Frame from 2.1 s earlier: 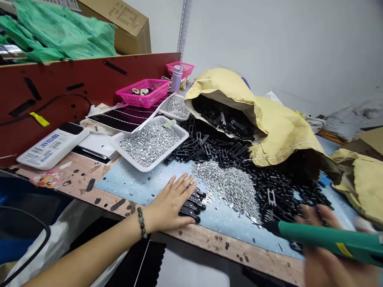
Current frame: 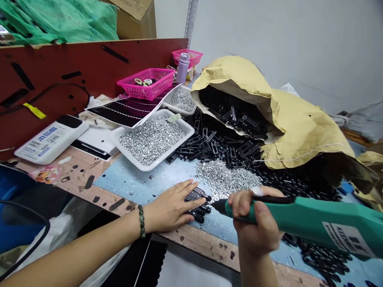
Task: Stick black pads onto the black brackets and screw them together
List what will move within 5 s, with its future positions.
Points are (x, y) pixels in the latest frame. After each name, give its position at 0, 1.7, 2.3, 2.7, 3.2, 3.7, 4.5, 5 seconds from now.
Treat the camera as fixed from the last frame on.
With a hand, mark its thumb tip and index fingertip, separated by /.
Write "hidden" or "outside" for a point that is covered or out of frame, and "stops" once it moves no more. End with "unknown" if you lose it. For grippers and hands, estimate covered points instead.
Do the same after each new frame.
green electric screwdriver: (305, 218) hidden hidden outside outside hidden hidden hidden
white backing sheet with black pads: (189, 266) outside outside outside outside outside (176, 281) (176, 281)
strip of black adhesive pads: hidden hidden hidden hidden hidden (175, 278) (165, 260) (186, 214)
left hand: (193, 219)/(206, 200) (149, 283)/(143, 278) outside outside outside outside/(136, 278) (166, 266)/(179, 236) (162, 231)/(182, 216)
right hand: (258, 202)/(259, 195) outside outside/(180, 258) outside/(169, 257) (166, 274)/outside (185, 265)/(173, 262) (182, 265)/(176, 258) (194, 207)/(193, 220)

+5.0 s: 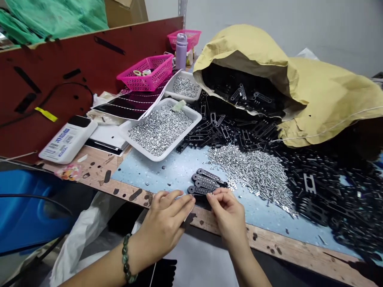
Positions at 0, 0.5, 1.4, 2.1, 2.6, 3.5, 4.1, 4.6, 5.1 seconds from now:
strip of black adhesive pads: (202, 199) (202, 200) (201, 199) (200, 193) (200, 192) (207, 186) stops
left hand: (180, 217)/(198, 202) (181, 217)/(198, 200) (185, 213)/(200, 196) (182, 205)/(195, 191) (184, 204)/(199, 190) (192, 199)/(203, 186) stops
right hand: (210, 192)/(210, 204) (208, 194)/(209, 205) (207, 195)/(217, 205) (209, 188)/(213, 199) (207, 188)/(213, 198) (214, 182)/(217, 192) (213, 182)/(217, 193) (212, 181)/(215, 192) (216, 182)/(218, 192)

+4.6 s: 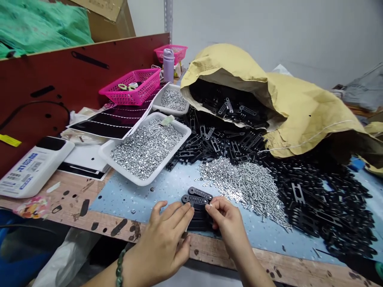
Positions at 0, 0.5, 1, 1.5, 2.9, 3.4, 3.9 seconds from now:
white backing sheet with black pads: (197, 276) (197, 276) (197, 276) (197, 276) (197, 276) (197, 276) outside
left hand: (187, 233)/(199, 211) (186, 231)/(197, 211) (186, 232)/(197, 212) (187, 232)/(197, 212) (181, 218)/(192, 200) (183, 219)/(193, 202) outside
right hand: (205, 203)/(210, 215) (210, 204)/(212, 215) (206, 204)/(209, 215) (207, 204)/(210, 215) (197, 194)/(196, 199) (200, 197)/(207, 192) outside/(167, 275)

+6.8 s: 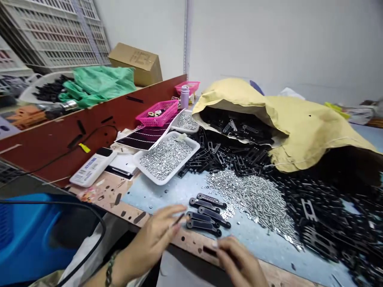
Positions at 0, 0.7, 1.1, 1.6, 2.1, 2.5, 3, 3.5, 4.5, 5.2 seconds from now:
bunch of black brackets: (207, 214) (207, 214) (207, 214) (205, 210) (206, 210) (204, 213) (208, 217) (192, 222) (197, 220) (199, 213)
small strip of black adhesive pads: (209, 251) (206, 197) hidden hidden hidden hidden hidden hidden hidden hidden
left hand: (180, 228)/(192, 219) (195, 205)/(205, 196) (197, 204)/(205, 193) (196, 201)/(201, 198) (194, 198)/(199, 194) (198, 229)/(199, 183) (200, 226)/(212, 200) (194, 203)/(202, 219) (196, 237)/(184, 187) (183, 246)/(195, 231)
right hand: (219, 237)/(214, 242) (211, 193)/(208, 196) (215, 194)/(220, 188) (211, 205)/(211, 197) (233, 197)/(225, 196) (219, 214)/(215, 200) (221, 215)/(218, 203) (208, 197)/(202, 197) (208, 211)/(208, 208) (201, 222)/(206, 221)

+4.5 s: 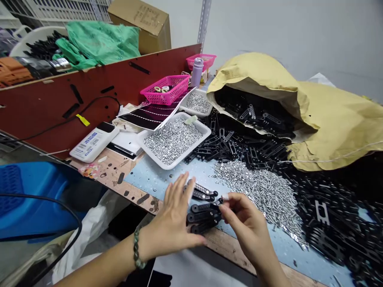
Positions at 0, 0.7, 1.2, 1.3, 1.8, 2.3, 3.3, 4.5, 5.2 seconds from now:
white backing sheet with black pads: (200, 270) (200, 270) (200, 270) (200, 270) (193, 286) outside outside (197, 268) (197, 268)
strip of black adhesive pads: hidden hidden hidden hidden hidden (165, 284) hidden (200, 237) (201, 209)
left hand: (201, 226)/(194, 175) (188, 233)/(201, 220) (194, 237)/(204, 220) (193, 236)/(203, 221) (160, 261)/(164, 241) outside outside (183, 230)/(194, 227) (185, 218)/(198, 211)
right hand: (219, 204)/(219, 201) (208, 212)/(212, 211) (214, 219)/(217, 212) (216, 230)/(215, 216) (223, 284)/(221, 270) outside/(174, 285) outside/(177, 270) (211, 238)/(210, 243) (210, 206)/(210, 218)

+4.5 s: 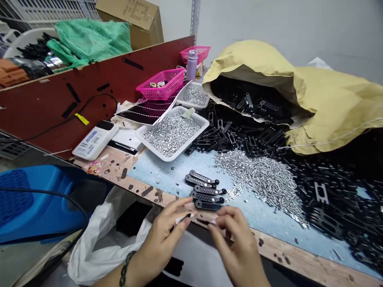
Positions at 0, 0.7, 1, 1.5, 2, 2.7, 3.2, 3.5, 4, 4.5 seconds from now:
strip of black adhesive pads: (203, 221) (203, 196) (203, 197) (204, 193) (206, 187) (204, 188) (204, 188) (206, 188) hidden hidden
left hand: (186, 216)/(197, 212) (189, 205)/(200, 198) (190, 206)/(201, 197) (189, 201)/(202, 194) (188, 199)/(200, 188) (189, 200)/(202, 191) (193, 201)/(203, 191) (197, 203)/(205, 190) (195, 201)/(203, 188) (181, 192)/(190, 178)
right hand: (214, 221)/(213, 226) (211, 193)/(212, 204) (212, 192)/(214, 203) (210, 194)/(219, 198) (215, 186)/(213, 190) (210, 183)/(209, 189) (211, 185)/(209, 190) (210, 185)/(212, 188) (209, 189)/(211, 180) (202, 178)/(200, 180)

